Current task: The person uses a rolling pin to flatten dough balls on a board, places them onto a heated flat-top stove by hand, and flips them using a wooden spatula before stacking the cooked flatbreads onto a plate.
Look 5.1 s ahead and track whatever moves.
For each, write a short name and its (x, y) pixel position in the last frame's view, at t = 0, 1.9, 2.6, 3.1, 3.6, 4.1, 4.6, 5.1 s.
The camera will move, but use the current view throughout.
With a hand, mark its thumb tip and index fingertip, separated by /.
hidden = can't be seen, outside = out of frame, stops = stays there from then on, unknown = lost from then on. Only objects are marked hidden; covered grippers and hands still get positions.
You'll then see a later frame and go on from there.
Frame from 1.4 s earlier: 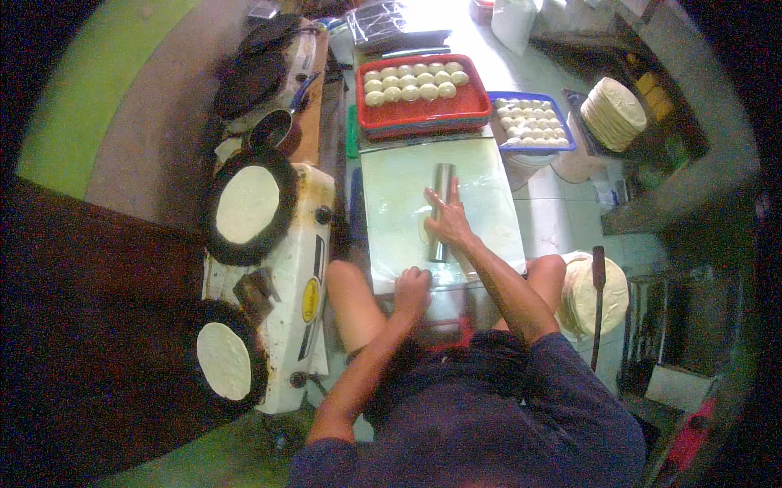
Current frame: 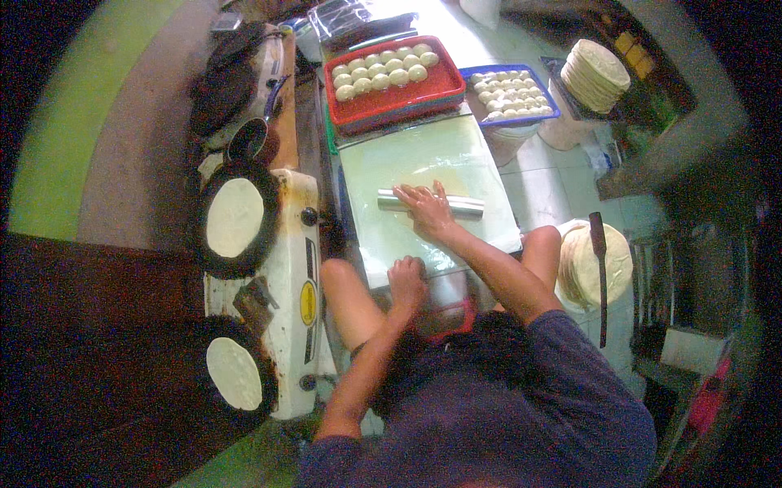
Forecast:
steel rolling pin: (430, 203) (419, 125) stops
long dark wooden spatula: (601, 276) (601, 251) (219, 370) (212, 374) (229, 358) (239, 347) (264, 354) (271, 343)
round pale flatbread: (233, 372) (233, 372) (233, 372) (215, 368) (223, 359) (233, 351) stops
clear plastic sheet: (425, 201) (436, 185) stops
left hand: (418, 277)/(419, 267) (384, 212)/(365, 189) (322, 336)/(317, 330) (337, 334)/(330, 326) (258, 349)/(249, 341) (245, 357)/(214, 351) (254, 361)/(220, 351) (257, 364)/(220, 344)
right hand: (410, 212)/(395, 188) (599, 292)/(604, 280) (293, 303)/(281, 306) (252, 339)/(243, 340) (321, 292)/(304, 293) (329, 294)/(318, 289) (346, 311)/(333, 308) (347, 306)/(332, 302)

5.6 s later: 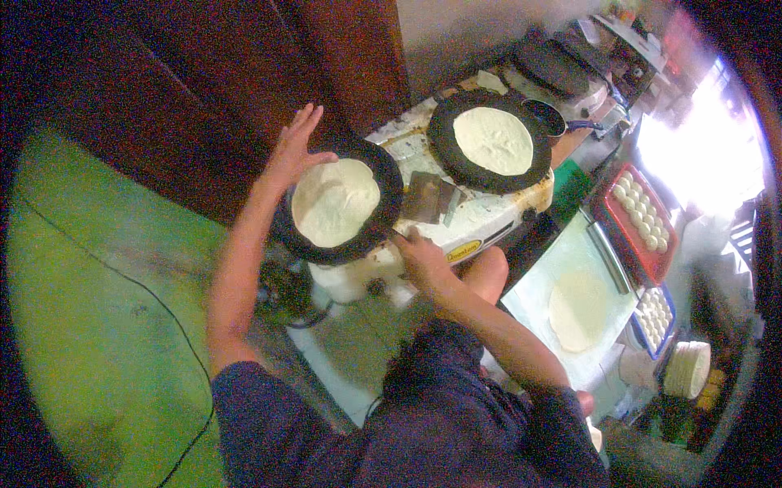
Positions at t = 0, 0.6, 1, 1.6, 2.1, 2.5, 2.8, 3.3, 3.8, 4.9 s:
long dark wooden spatula: (393, 234) (610, 391) (563, 484) (553, 481) (575, 453) (590, 449) stops
round pale flatbread: (335, 201) (632, 345) (584, 456) (566, 454) (576, 451) stops
thin round dough sheet: (579, 310) (579, 310) (579, 310) (579, 310) (579, 310) (579, 310) (579, 310) (570, 310) (569, 312) (386, 152)
clear plastic sheet: (574, 301) (574, 301) (574, 301) (574, 301) (574, 301) (573, 297) (592, 292) (630, 262) (637, 245) (637, 245)
left hand: (335, 157)/(325, 106) (576, 305)/(573, 305) (587, 409)/(575, 418) (548, 430)/(544, 424) (576, 398)/(578, 392) (533, 322)/(543, 315) (596, 280)/(602, 273) (616, 270)/(624, 262) (575, 286)/(578, 282) (353, 150)/(355, 138)
right hand: (412, 254)/(403, 239) (588, 426)/(598, 415) outside outside (545, 472)/(550, 477) (556, 442)/(559, 441) (601, 352)/(599, 350) (598, 283)/(598, 281) (596, 312)/(594, 301) (427, 151)/(405, 123)

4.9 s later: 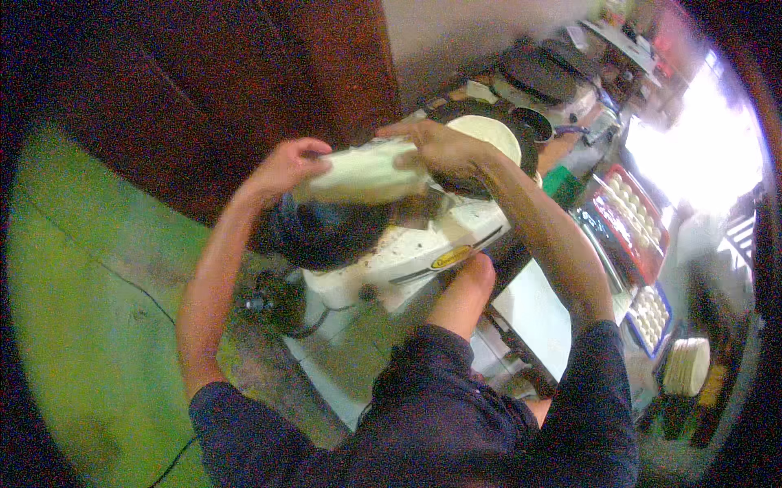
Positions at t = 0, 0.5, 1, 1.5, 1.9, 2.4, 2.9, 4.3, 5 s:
steel rolling pin: (598, 257) (598, 257) (598, 257) (598, 257) (598, 257) (598, 257) (598, 257) (598, 257) (564, 282)
thin round dough sheet: (362, 174) (329, 210) stops
pale piece of dough: (640, 240) (640, 240) (640, 240) (640, 240) (640, 240) (640, 240) (634, 233) (563, 297) (565, 299)
clear plastic sheet: (619, 245) (619, 245) (619, 245) (619, 245) (619, 245) (619, 245) (599, 257) (610, 280) (560, 298)
left hand: (330, 174)/(331, 162) (335, 253)/(336, 243) (329, 192)/(320, 174) (321, 254)/(321, 236) (306, 263)/(308, 255) (552, 221)/(541, 204) (524, 236)/(505, 218) (591, 269)/(587, 266) (502, 326)/(510, 325)
right hand: (400, 172)/(379, 145) (364, 252)/(350, 237) (337, 204)/(336, 183) (347, 263)/(344, 251) (372, 260)/(375, 252) (612, 289)/(607, 292) (640, 235)/(638, 238) (560, 285)/(582, 275) (548, 282)/(559, 260)

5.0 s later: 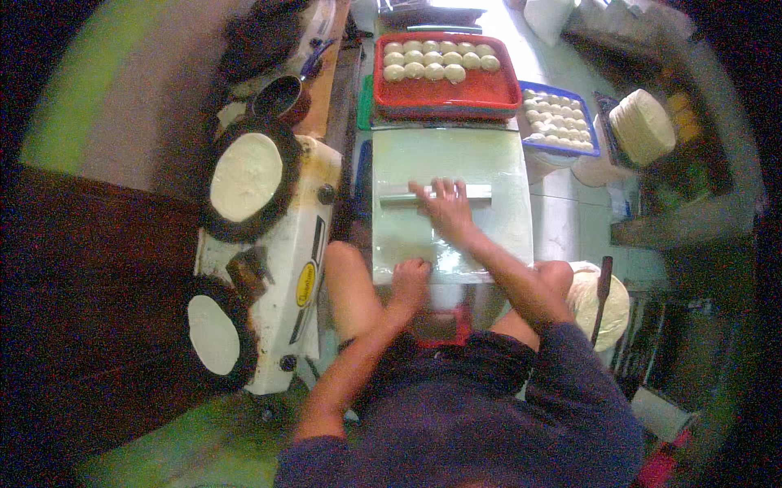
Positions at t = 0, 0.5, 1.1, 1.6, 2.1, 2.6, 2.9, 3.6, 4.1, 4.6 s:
steel rolling pin: (436, 194) (448, 198) (453, 199) (452, 193) (458, 199) (459, 188) (450, 137) stops
long dark wooden spatula: (600, 309) (600, 309) (600, 309) (600, 309) (600, 309) (600, 309) (600, 309) (603, 306) (364, 194) (280, 168)
left hand: (421, 278)/(426, 272) (424, 275)/(429, 270) (423, 273)/(427, 270) (423, 278)/(428, 271) (422, 273)/(427, 270) (418, 270)/(423, 270) (440, 246)/(439, 223) (443, 210)/(421, 181) (380, 241)/(361, 219) (357, 270)/(354, 257)
right hand: (424, 206)/(413, 180) (430, 210)/(429, 187) (436, 203)/(436, 185) (442, 185)/(444, 181) (438, 206)/(425, 182) (453, 204)/(434, 181) (466, 146)/(466, 124) (587, 352)/(598, 342) (404, 213)/(390, 200) (293, 178)/(284, 171)

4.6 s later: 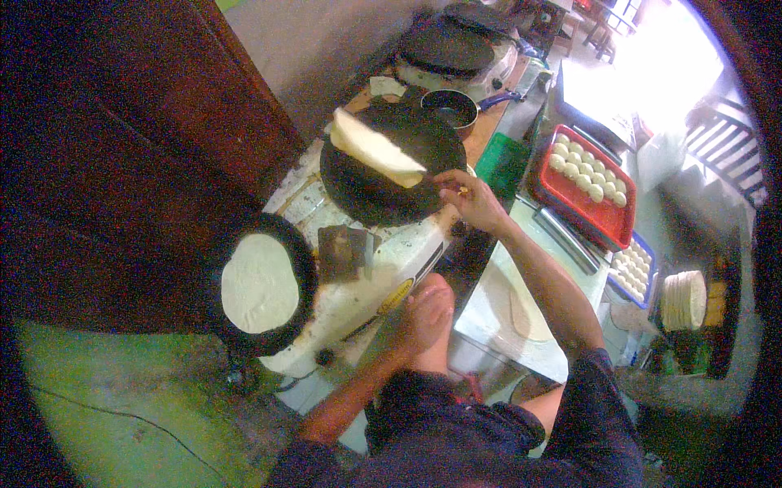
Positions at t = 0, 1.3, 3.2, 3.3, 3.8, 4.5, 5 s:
long dark wooden spatula: (422, 174) (573, 308) (582, 418) stops
round pale flatbread: (376, 149) (563, 249) (586, 412) stops
pale piece of dough: (528, 305) (528, 305) (528, 305) (528, 305) (519, 290) (527, 292) (509, 307)
clear plastic sheet: (533, 295) (533, 295) (531, 287) (543, 286) (576, 200) stops
left hand: (446, 310)/(448, 297) (528, 329)/(528, 317) (509, 297)/(511, 287) (544, 250)/(546, 239) (543, 239)/(547, 226) (512, 259)/(506, 264) (483, 286)/(480, 291)
right hand: (445, 197)/(437, 183) (579, 349)/(583, 335) (561, 411)/(558, 411) (569, 367)/(566, 366) (528, 243)/(526, 244) (554, 273)/(531, 257) (529, 289)/(506, 266)

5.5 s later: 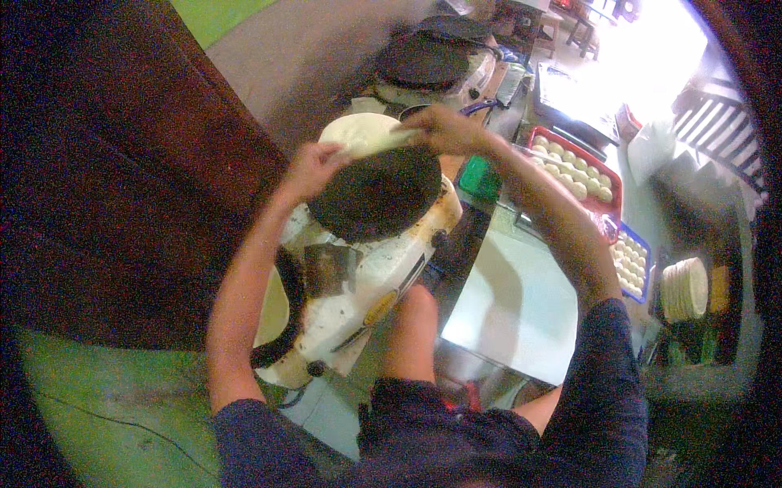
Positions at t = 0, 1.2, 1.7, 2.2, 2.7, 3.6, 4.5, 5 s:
steel rolling pin: (549, 242) (549, 242) (549, 242) (549, 242) (549, 242) (531, 284) (538, 301) (530, 295)
pale piece of dough: (364, 135) (374, 184) stops
pale piece of dough: (579, 193) (579, 193) (564, 191) (530, 306) (541, 310) stops
clear plastic sheet: (565, 201) (556, 235) (540, 266) (581, 252) (532, 286) (529, 301) stops
left hand: (335, 166)/(336, 156) (481, 231)/(466, 241) (495, 249)/(497, 233) (552, 230)/(546, 231) (495, 302)/(499, 298) (473, 353)/(480, 347) (471, 349)/(477, 344) (467, 356)/(478, 345)
right hand: (406, 150)/(389, 139) (606, 211)/(602, 210) (559, 194)/(568, 188) (502, 290)/(519, 270) (556, 308)/(562, 297) (518, 290)/(523, 268) (511, 295)/(516, 280) (525, 280)/(527, 276)

